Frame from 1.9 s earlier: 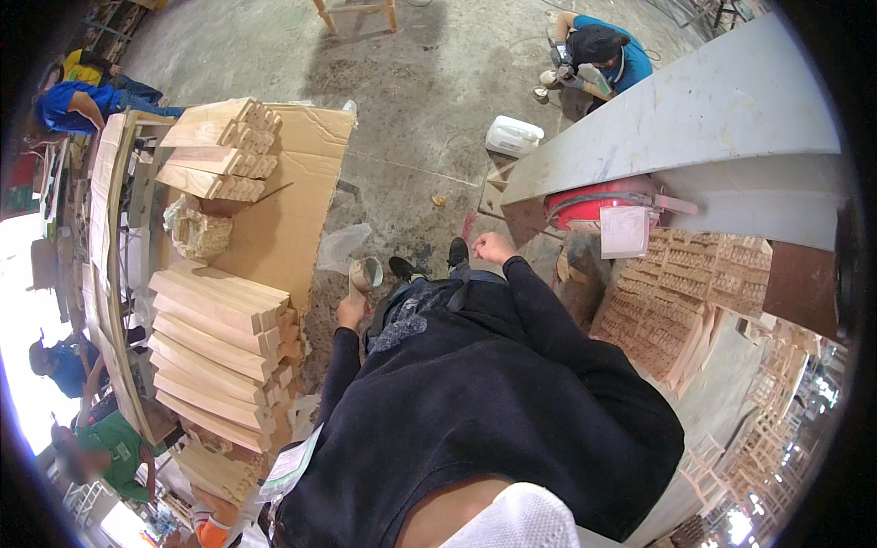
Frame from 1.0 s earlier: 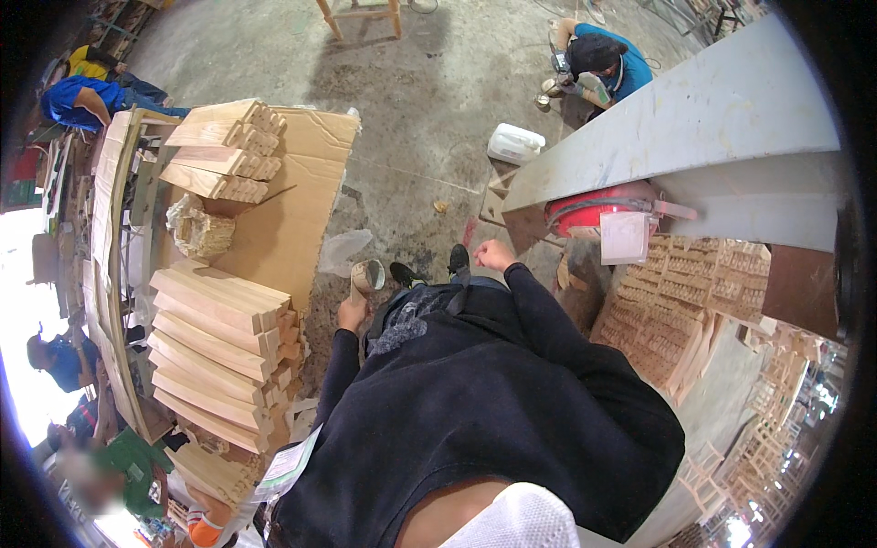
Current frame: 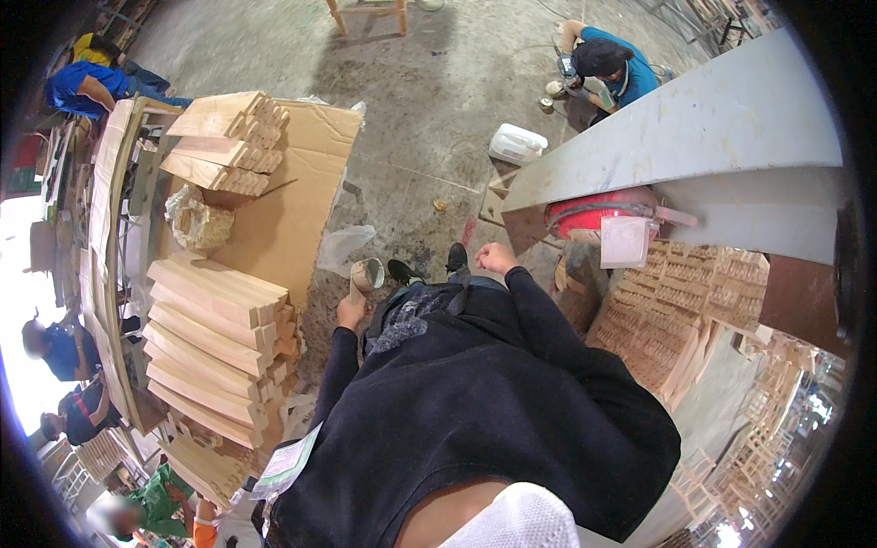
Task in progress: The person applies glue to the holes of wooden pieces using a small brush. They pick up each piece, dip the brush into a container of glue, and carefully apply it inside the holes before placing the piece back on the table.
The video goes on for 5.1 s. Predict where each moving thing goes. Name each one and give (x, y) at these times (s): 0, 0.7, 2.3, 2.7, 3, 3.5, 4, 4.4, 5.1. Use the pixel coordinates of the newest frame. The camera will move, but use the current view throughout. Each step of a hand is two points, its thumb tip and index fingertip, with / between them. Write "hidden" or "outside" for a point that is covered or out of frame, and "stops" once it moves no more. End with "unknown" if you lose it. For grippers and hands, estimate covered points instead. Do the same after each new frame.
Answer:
left hand: (363, 296)/(362, 298) (373, 293)/(370, 293) (380, 311)/(380, 313) (374, 312)/(377, 316) stops
right hand: (482, 257)/(477, 258) (478, 248)/(485, 254) (468, 235)/(473, 239) (461, 230)/(463, 234) stops

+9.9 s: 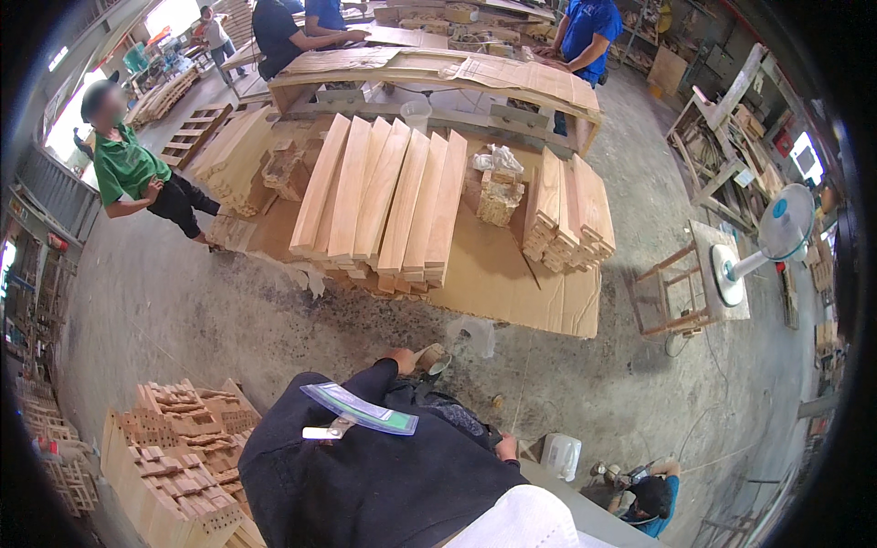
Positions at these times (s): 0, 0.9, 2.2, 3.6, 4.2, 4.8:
left hand: (410, 366)/(406, 365) (412, 365)/(408, 363) (407, 369)/(401, 368) (405, 369)/(398, 372) (415, 351)/(408, 349) (425, 342)/(421, 338)
right hand: (491, 428)/(490, 435) (496, 430)/(492, 437) (493, 432)/(487, 435) (489, 435)/(484, 443) (477, 439)/(469, 444) (474, 431)/(467, 432)

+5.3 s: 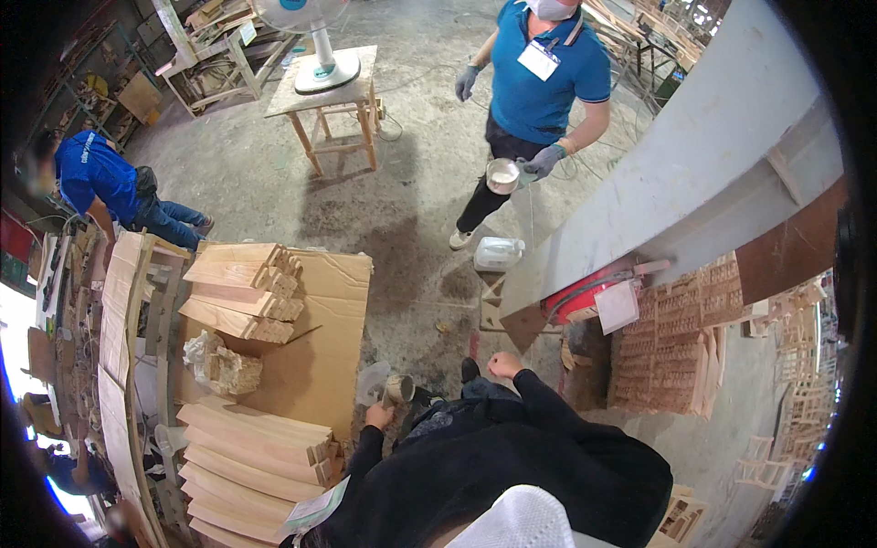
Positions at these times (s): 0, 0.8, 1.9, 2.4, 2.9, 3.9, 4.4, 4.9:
small glue cup with flat handle: (397, 389) (419, 395) (462, 458) (442, 529) (293, 530) (284, 522) stops
left hand: (394, 408)/(389, 407) (414, 415)/(407, 414) (478, 468)/(479, 473) (449, 523)/(453, 519) outside outside outside outside
right hand: (487, 365)/(488, 369) (534, 375)/(535, 379) (531, 358)/(534, 362) (520, 363)/(523, 367) (449, 431)/(454, 431) (401, 468)/(410, 472) (397, 517)/(404, 510) outside

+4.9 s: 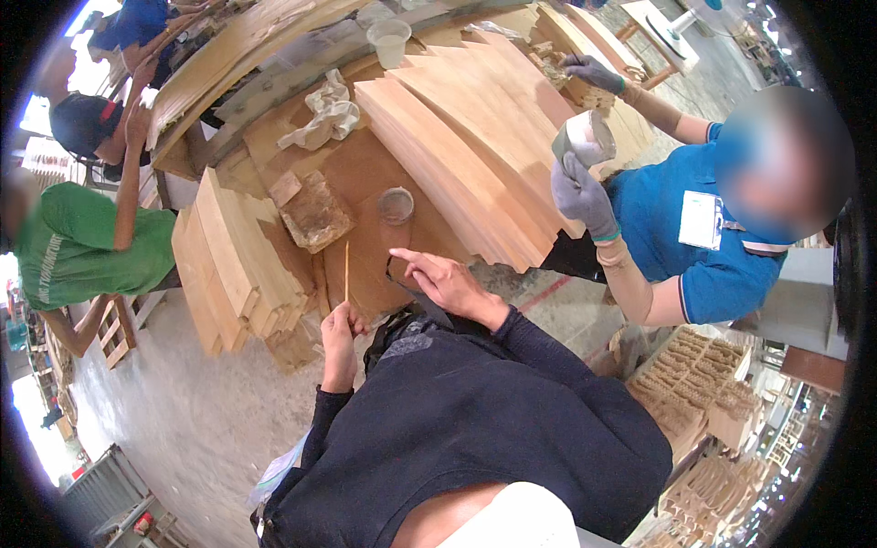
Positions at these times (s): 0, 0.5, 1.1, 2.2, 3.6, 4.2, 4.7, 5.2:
thin wooden glue brush: (347, 277) (395, 244) (431, 227) (420, 265) (417, 256) (473, 230) (523, 192) (553, 219)
left hand: (343, 300)/(351, 320) (388, 287)/(398, 314) (341, 232)/(353, 258) (338, 241)/(349, 267) (365, 215)/(378, 211) (322, 214)/(334, 223) (261, 192)/(254, 185) (434, 115)/(358, 123)
right hand: (417, 277)/(399, 252) (392, 268)/(393, 258) (425, 230)/(426, 236) (414, 271)/(416, 270) (410, 270)/(409, 263) (487, 223)/(463, 209) (532, 187)/(520, 180) (560, 222)/(552, 215)

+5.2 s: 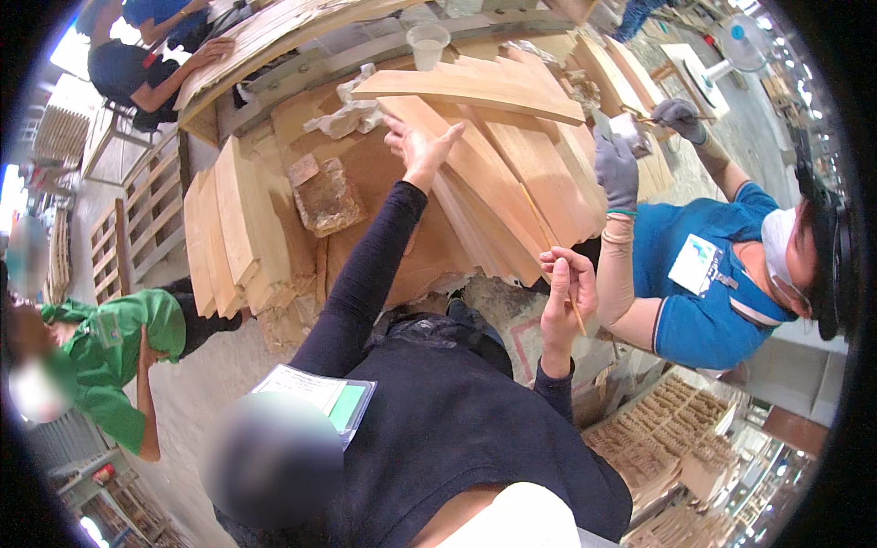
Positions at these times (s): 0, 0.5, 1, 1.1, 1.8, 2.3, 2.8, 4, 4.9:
thin wooden glue brush: (555, 256) (578, 268) (469, 73) (469, 72) (469, 77) (403, 210) (376, 240) (637, 207) (618, 173)
curved wooden piece with two end holes: (477, 171) (405, 191) (332, 230) (328, 229) (369, 185) (297, 223) (275, 191) (348, 284) (394, 293)
left hand: (459, 129)/(384, 124) (332, 125)/(340, 119) (241, 150)/(277, 135) (266, 150)/(298, 143) (327, 121)/(340, 122) (205, 179)/(254, 148) (237, 192)/(303, 165) (351, 292)/(369, 286) (397, 300)/(407, 290)
right hand: (561, 260)/(555, 252) (570, 243)/(564, 235) (439, 98)/(457, 64) (437, 105)/(455, 69) (462, 116)/(456, 85) (369, 253)/(365, 195) (336, 287)/(346, 222) (640, 198)/(638, 191) (614, 171)/(616, 164)

